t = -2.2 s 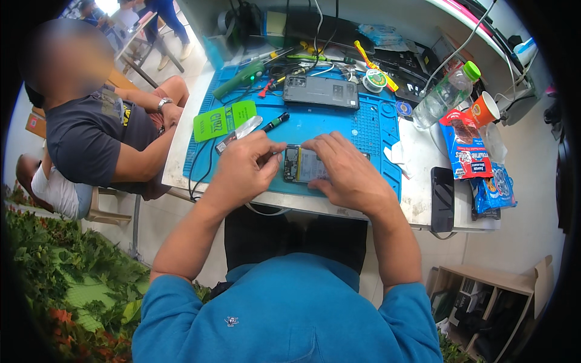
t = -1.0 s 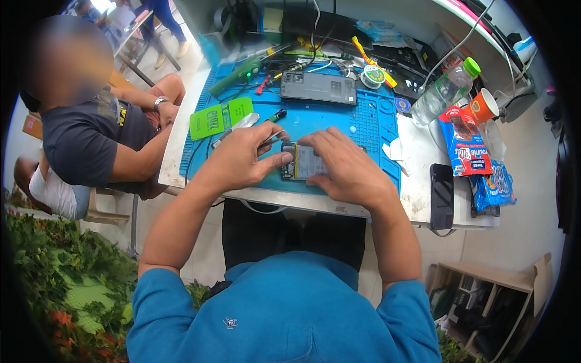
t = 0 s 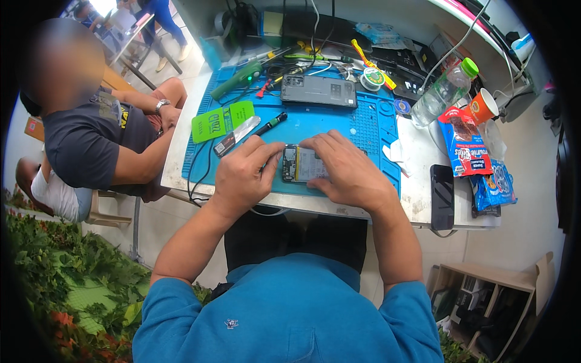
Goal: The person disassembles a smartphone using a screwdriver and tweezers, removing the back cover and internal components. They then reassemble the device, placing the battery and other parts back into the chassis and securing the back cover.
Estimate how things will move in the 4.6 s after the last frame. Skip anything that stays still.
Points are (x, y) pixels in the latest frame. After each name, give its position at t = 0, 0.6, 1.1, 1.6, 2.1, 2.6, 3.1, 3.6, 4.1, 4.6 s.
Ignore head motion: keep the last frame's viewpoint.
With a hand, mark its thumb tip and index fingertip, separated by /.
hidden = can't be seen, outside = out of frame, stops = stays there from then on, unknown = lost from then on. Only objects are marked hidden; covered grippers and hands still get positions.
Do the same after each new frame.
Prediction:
curved metal tweezers: (275, 153) (282, 140) (284, 138) (270, 141) (276, 138) (277, 132) (279, 133) (284, 128) (293, 128) (291, 126)
left hand: (278, 155)/(281, 147) (280, 142)/(280, 138) (283, 138)/(281, 136) (270, 142)/(274, 144) (287, 154)/(282, 149) (283, 154)/(287, 143) (285, 153)/(286, 144) (293, 152)/(285, 146) stops

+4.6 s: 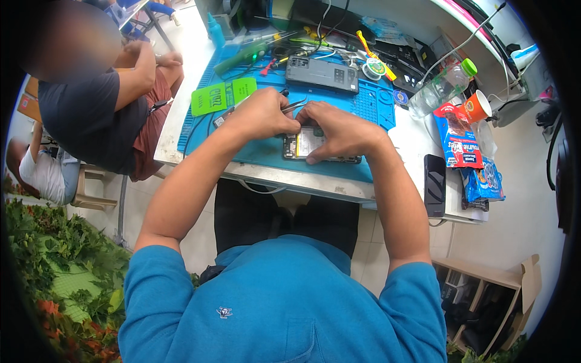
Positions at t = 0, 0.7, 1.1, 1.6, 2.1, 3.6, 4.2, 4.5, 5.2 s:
curved metal tweezers: (292, 106) (296, 108) (288, 111) (282, 116) (278, 120) stops
left hand: (293, 128)/(282, 123) (298, 129)/(281, 124) (291, 132)/(281, 126) (285, 138)/(287, 124) stops

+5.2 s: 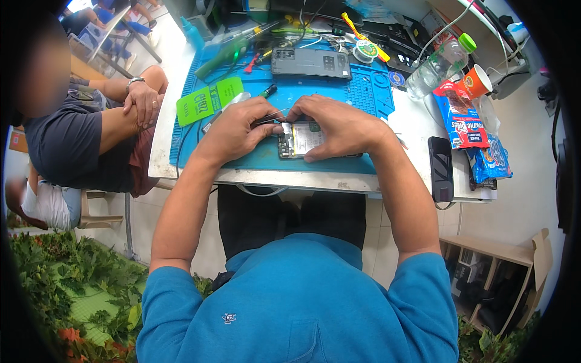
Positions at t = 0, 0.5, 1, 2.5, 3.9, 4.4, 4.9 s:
curved metal tweezers: (268, 118) (270, 110) (271, 100) (284, 82) (288, 105) stops
small black phone speaker module: (286, 129) (286, 129) (290, 114) (305, 85) (299, 59) hidden hidden
left hand: (279, 132)/(279, 119) (283, 123)/(276, 117) (287, 113)/(277, 117) (299, 93)/(298, 82) (302, 51)/(296, 46) (267, 93)/(270, 100) (259, 109)/(266, 100)
right hand: (310, 157)/(293, 118) (295, 148)/(294, 119) (295, 113)/(296, 119) (315, 83)/(314, 79) (363, 69)/(352, 55) (304, 161)/(300, 120) (304, 158)/(302, 118)

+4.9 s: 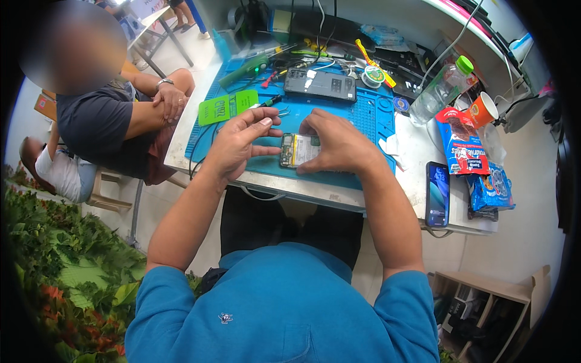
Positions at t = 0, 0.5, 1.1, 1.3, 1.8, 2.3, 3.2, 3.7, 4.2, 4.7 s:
left hand: (268, 119)/(276, 113) (268, 121)/(273, 111) (280, 124)/(287, 111) (275, 123)/(285, 110) (252, 112)/(270, 109) (278, 163)/(287, 131) (278, 161)/(293, 140) (280, 156)/(284, 132) (291, 170)/(299, 139) (281, 157)/(290, 130)

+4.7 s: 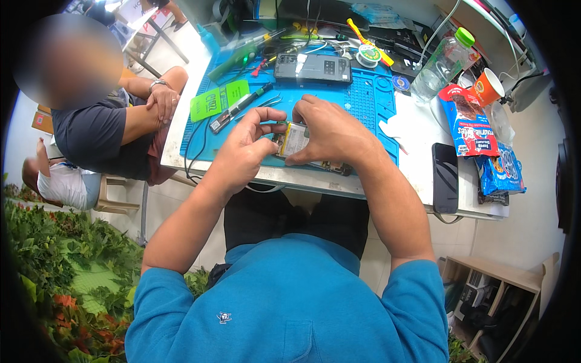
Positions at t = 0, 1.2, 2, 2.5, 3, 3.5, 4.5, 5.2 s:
opened smartphone chassis with exposed battery: (308, 145) (303, 143) (283, 143) (285, 138) (313, 144) stops
left hand: (275, 146)/(284, 117) (279, 132)/(291, 103) (268, 129)/(282, 99) (257, 120)/(257, 97) (248, 125)/(247, 111) (243, 126)/(242, 112) (240, 128)/(241, 115) (240, 130)/(241, 117)
right hand: (294, 161)/(302, 123) (296, 161)/(303, 125) (288, 160)/(295, 129) (286, 155)/(298, 127) (418, 191)/(449, 180) (428, 195)/(464, 185) (413, 206)/(448, 190) (411, 192)/(448, 170)

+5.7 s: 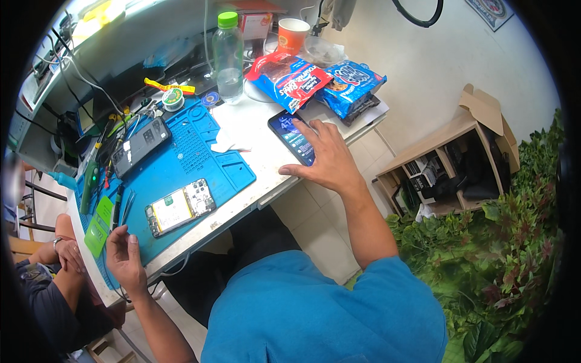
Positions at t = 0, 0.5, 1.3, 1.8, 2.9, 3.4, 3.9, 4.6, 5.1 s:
right hand: (280, 175)/(300, 122) (296, 182)/(312, 127) (295, 183)/(311, 138) (294, 181)/(307, 134) (291, 182)/(309, 130) (291, 183)/(311, 128) (294, 183)/(311, 129) (296, 186)/(309, 138) (293, 184)/(309, 126)

